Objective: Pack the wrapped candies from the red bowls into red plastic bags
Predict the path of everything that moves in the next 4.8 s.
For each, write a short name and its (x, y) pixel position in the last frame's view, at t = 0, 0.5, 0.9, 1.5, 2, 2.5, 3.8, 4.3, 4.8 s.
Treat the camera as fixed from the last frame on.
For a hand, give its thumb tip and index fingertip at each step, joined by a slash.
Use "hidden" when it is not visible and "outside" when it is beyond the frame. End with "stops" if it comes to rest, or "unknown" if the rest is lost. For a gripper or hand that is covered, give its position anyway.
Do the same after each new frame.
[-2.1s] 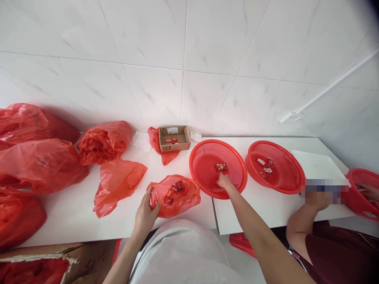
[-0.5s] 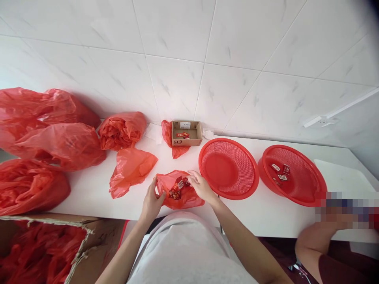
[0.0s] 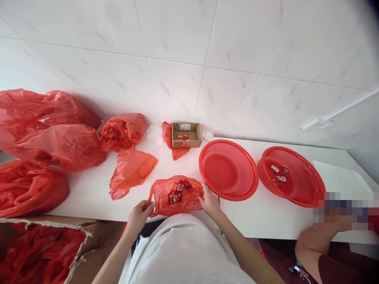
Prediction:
red plastic bag: (176, 196) (164, 197) (173, 180) (174, 210) (170, 207) (180, 208) (173, 194) (121, 233) outside
left hand: (155, 200)/(152, 203) (137, 179)/(137, 186) (140, 177)/(139, 181) (178, 204)/(180, 205) (176, 189)/(181, 197) (164, 192)/(178, 182) (173, 203)/(180, 210) (105, 210)/(115, 223) outside
right hand: (199, 197)/(198, 184) (208, 168)/(206, 164) (214, 163)/(211, 157) (172, 203)/(161, 191) (188, 201)/(181, 194) (181, 189)/(174, 187) (195, 179)/(194, 187) (181, 193)/(184, 199) (178, 200)/(181, 204)

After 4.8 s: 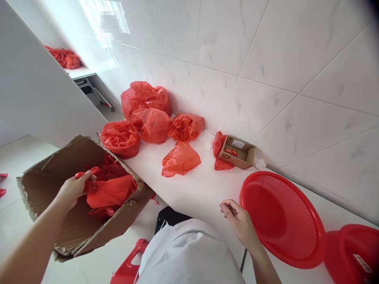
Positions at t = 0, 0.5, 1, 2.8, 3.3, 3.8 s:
red plastic colander bowl: (355, 256) (355, 256) (355, 256) outside (256, 175) (257, 187)
right hand: (223, 206)/(222, 212) (214, 208)/(214, 214) (214, 208)/(214, 215) (368, 270)/(368, 265) (236, 212)/(235, 207) (246, 223)/(245, 216)

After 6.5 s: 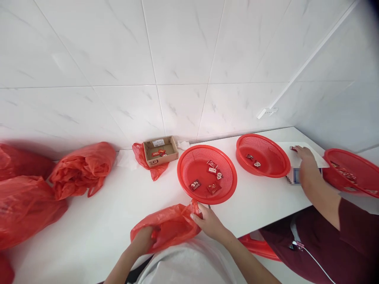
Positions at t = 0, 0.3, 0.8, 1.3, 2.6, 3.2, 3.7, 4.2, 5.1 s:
red plastic bag: (168, 226) (165, 223) (145, 214) (155, 213) (150, 216) (148, 215) (144, 216) (164, 209) (165, 211)
red wrapped candy: (195, 185) (195, 185) (194, 183) (182, 191) (175, 204) stops
red wrapped candy: (213, 188) (213, 188) (213, 188) (213, 188) (197, 180) (151, 224) stops
red wrapped candy: (219, 175) (219, 175) (219, 175) (219, 175) (219, 175) (219, 175) (218, 174) (204, 183) (169, 208)
left hand: (155, 239)/(161, 230) (147, 218)/(149, 222) (138, 216)/(136, 208) (129, 208)/(136, 196) (118, 216)/(111, 202) (116, 216)/(103, 202) (119, 215)/(108, 200) (120, 224)/(132, 197) (131, 216)/(132, 201)
right hand: (193, 214)/(191, 213) (201, 201)/(205, 208) (192, 184)/(191, 183) (184, 185)/(177, 191) (200, 178)/(197, 174) (161, 199)/(157, 192) (210, 178)/(213, 168) unknown

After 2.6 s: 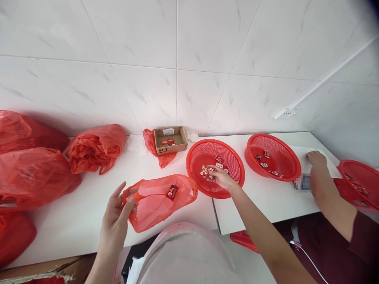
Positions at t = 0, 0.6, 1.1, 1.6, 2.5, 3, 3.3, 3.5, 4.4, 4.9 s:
red plastic bag: (160, 200) (157, 199) (155, 198) (179, 194) (175, 198) (177, 196) (177, 190) (177, 189) (173, 198) (174, 189)
red wrapped candy: (207, 172) (169, 208) (169, 208) (169, 208) (169, 208) hidden hidden hidden hidden hidden
red wrapped candy: (226, 170) (226, 170) (225, 169) (211, 177) (176, 195) (165, 203) stops
red candy with white label: (219, 165) (219, 165) (219, 165) (219, 165) (219, 165) (219, 165) (210, 158) (209, 165) (173, 197) (173, 197)
left hand: (134, 196)/(126, 182) (131, 196)/(118, 181) (135, 195)/(123, 180) (142, 204)/(150, 180) (146, 198)/(145, 184) (142, 197)/(145, 184) (144, 192)/(146, 181) (144, 192)/(146, 181) (139, 200)/(142, 187) (147, 198)/(150, 187)
right hand: (208, 171)/(205, 167) (171, 186)/(168, 179) (217, 172)/(221, 163) unknown

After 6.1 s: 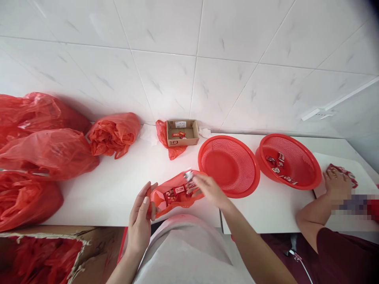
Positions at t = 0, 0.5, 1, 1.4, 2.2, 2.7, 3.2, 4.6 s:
red plastic bag: (176, 193) (168, 201) (159, 213) (171, 217) (175, 219) (179, 218) (177, 190) (183, 216)
left hand: (147, 196)/(150, 184) (142, 211)/(134, 199) (108, 221)/(113, 220) (175, 227)/(173, 201) (171, 227)/(184, 231) (169, 209)/(181, 197) (143, 210)/(153, 209) (168, 220)/(174, 230)
right hand: (194, 178)/(187, 180) (196, 188)/(196, 180) (210, 187)/(211, 178) (174, 230)/(166, 226) (183, 214)/(174, 203) (186, 203)/(184, 213) (212, 171)/(210, 179) (214, 182)/(210, 189)

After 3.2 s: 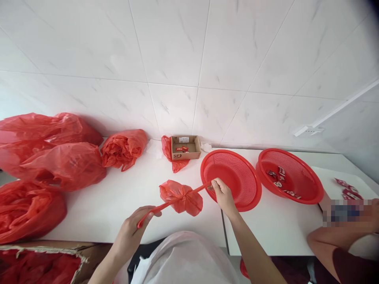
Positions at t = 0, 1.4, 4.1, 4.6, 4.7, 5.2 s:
red plastic bag: (182, 198) (188, 224) hidden hidden hidden hidden
red plastic colander bowl: (290, 175) (290, 175) (290, 175) (270, 164) (267, 162) (249, 151)
left hand: (151, 215)/(159, 216) (174, 226)/(179, 238) (166, 210)/(168, 208) (160, 208)/(161, 207) unknown
right hand: (214, 181)/(213, 188) (216, 191)/(213, 199) (193, 217)/(191, 219) unknown

